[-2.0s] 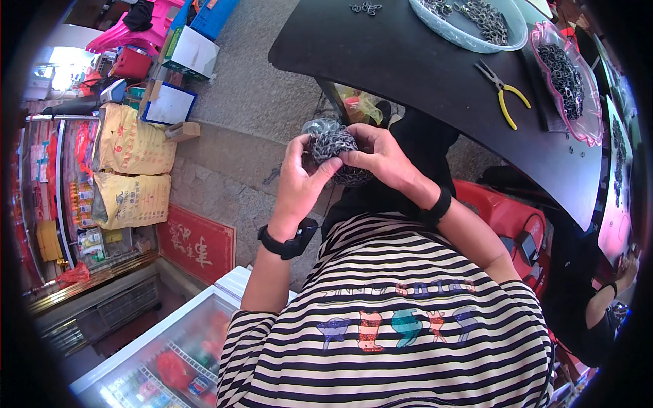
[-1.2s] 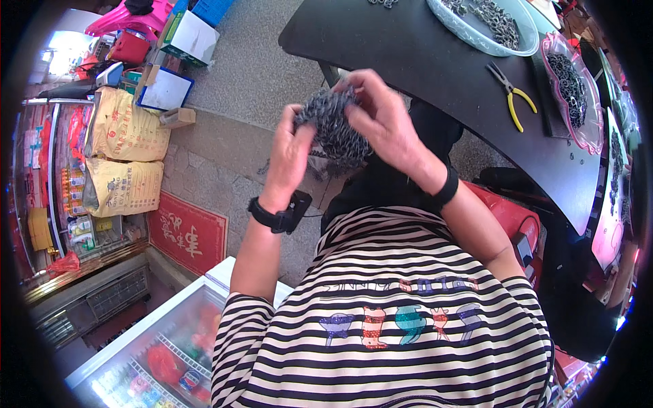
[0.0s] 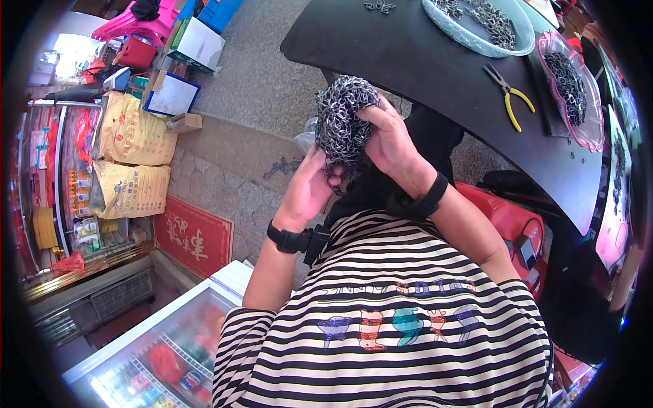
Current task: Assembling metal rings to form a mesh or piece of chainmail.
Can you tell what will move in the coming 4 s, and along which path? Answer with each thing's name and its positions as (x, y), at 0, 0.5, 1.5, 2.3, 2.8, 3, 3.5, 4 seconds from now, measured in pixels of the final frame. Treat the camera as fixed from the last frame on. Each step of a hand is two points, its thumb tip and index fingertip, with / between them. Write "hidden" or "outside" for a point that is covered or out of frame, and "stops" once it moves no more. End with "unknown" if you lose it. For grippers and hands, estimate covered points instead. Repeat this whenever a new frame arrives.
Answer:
tangled bundle of metal chain: (344, 120) (336, 138) (354, 134) (325, 140) (324, 142) (317, 138) (335, 134) (340, 138)
left hand: (319, 150)/(332, 140) (325, 151)/(309, 132) (334, 164)/(333, 124) (296, 136)/(279, 111) (280, 129)/(271, 138) (289, 129)/(276, 138) (329, 142)/(324, 125) (296, 136)/(284, 132)
right hand: (357, 112)/(349, 89) (361, 160)/(360, 117) (375, 100)/(350, 118) (337, 151)/(331, 132) (325, 121)/(323, 104) (337, 121)/(331, 96) (321, 135)/(314, 108) (345, 113)/(336, 89)

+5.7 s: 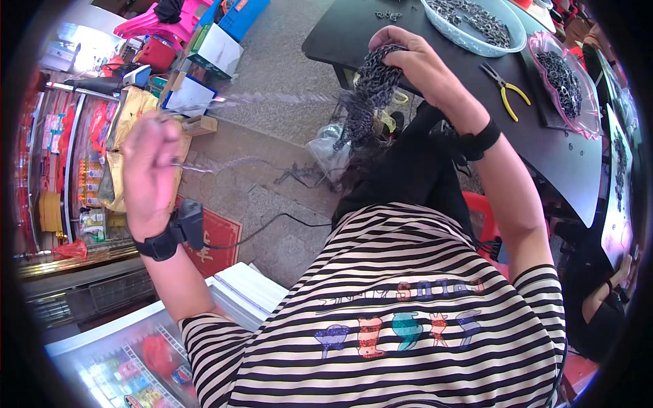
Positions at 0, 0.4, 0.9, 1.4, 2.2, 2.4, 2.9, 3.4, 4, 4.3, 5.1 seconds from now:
tangled bundle of metal chain: (371, 92) (368, 109) (356, 142) (346, 154) (360, 115) (356, 118) (354, 116) (354, 135) (360, 142) (357, 140) (354, 97)
left hand: (166, 125)/(179, 125) (70, 108)/(86, 105) unknown
right hand: (387, 57)/(374, 47) (391, 81)/(384, 77) (378, 124)/(372, 113) (354, 154)/(342, 142) (375, 124)/(378, 100) (377, 114)/(372, 91) (364, 120)/(354, 94) (368, 136)/(359, 116) (372, 146)/(361, 129) (376, 143)/(364, 128) (382, 117)/(376, 107)

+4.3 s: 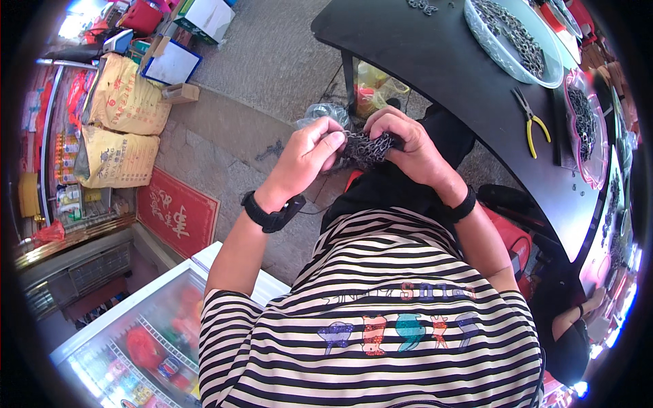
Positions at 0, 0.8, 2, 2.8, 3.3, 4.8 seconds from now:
tangled bundle of metal chain: (364, 148) (384, 116) (366, 158) (382, 153) (372, 175) (379, 126)
left hand: (344, 141)/(345, 145) (205, 8)/(250, 40) (176, 46)/(222, 80) (107, 8)/(168, 56) outside/(305, 5) (356, 137)/(358, 116)
right hand: (384, 152)/(375, 136) (401, 130)/(400, 121) (337, 152)/(357, 112) (366, 107)/(359, 107) (336, 165)/(316, 104) (396, 121)/(395, 92)

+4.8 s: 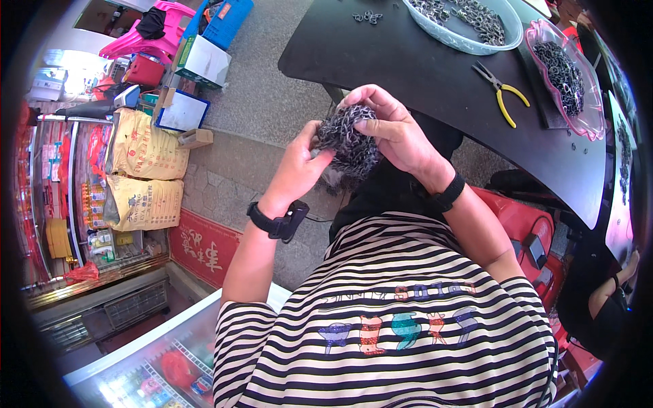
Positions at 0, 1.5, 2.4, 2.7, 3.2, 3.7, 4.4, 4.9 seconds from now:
tangled bundle of metal chain: (349, 139) (323, 127) (334, 149) (338, 150) (338, 152) (341, 160) (332, 161) (329, 157)
left hand: (335, 153)/(334, 134) (311, 136)/(299, 121) (308, 168)/(283, 143) (337, 163)/(320, 128) (324, 153)/(323, 139) (311, 185)/(307, 170) (317, 162)/(321, 146) (300, 145)/(310, 142)
right hand: (357, 130)/(349, 106) (353, 127)/(350, 108) (345, 142)/(343, 116) (350, 144)/(340, 120) (345, 158)/(354, 130) (366, 155)/(349, 137) (378, 157)/(359, 136) (349, 151)/(334, 128)

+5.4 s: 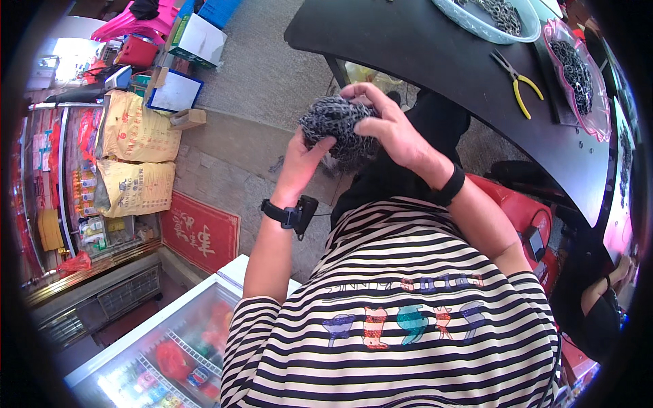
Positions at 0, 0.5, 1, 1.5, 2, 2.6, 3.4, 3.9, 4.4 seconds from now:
tangled bundle of metal chain: (340, 130) (322, 131) (323, 143) (322, 120) (287, 131) (294, 134) (314, 128) (296, 133) (311, 105)
left hand: (333, 137)/(327, 118) (286, 110)/(308, 108) (298, 120)/(312, 122) (311, 142)/(310, 125) (234, 120)/(259, 107) (248, 114)/(264, 101) (278, 126)/(299, 116) (277, 129)/(289, 115) (272, 149)/(271, 131)
right hand: (362, 125)/(346, 97) (377, 109)/(356, 82) (346, 136)/(309, 107) (331, 81)/(296, 76) (312, 117)/(304, 102) (320, 112)/(305, 104) (333, 85)/(324, 75) (325, 158)/(318, 127) (359, 17)/(324, 24)

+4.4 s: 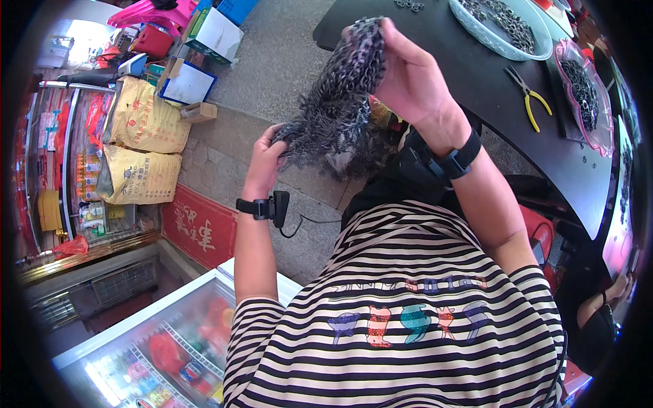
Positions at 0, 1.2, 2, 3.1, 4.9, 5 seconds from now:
tangled bundle of metal chain: (335, 104) (320, 123) (340, 105) (326, 113) (343, 155) (341, 152)
left hand: (288, 145)/(288, 128) (276, 99)/(296, 114) (281, 119)/(276, 108) (295, 92)/(304, 80) (233, 101)/(229, 110) (182, 86)/(186, 95)
right hand: (392, 24)/(360, 26) (342, 112)/(340, 95) (345, 74)/(333, 59) (335, 114)/(335, 63) (336, 145)/(329, 120) (351, 159)/(337, 130)

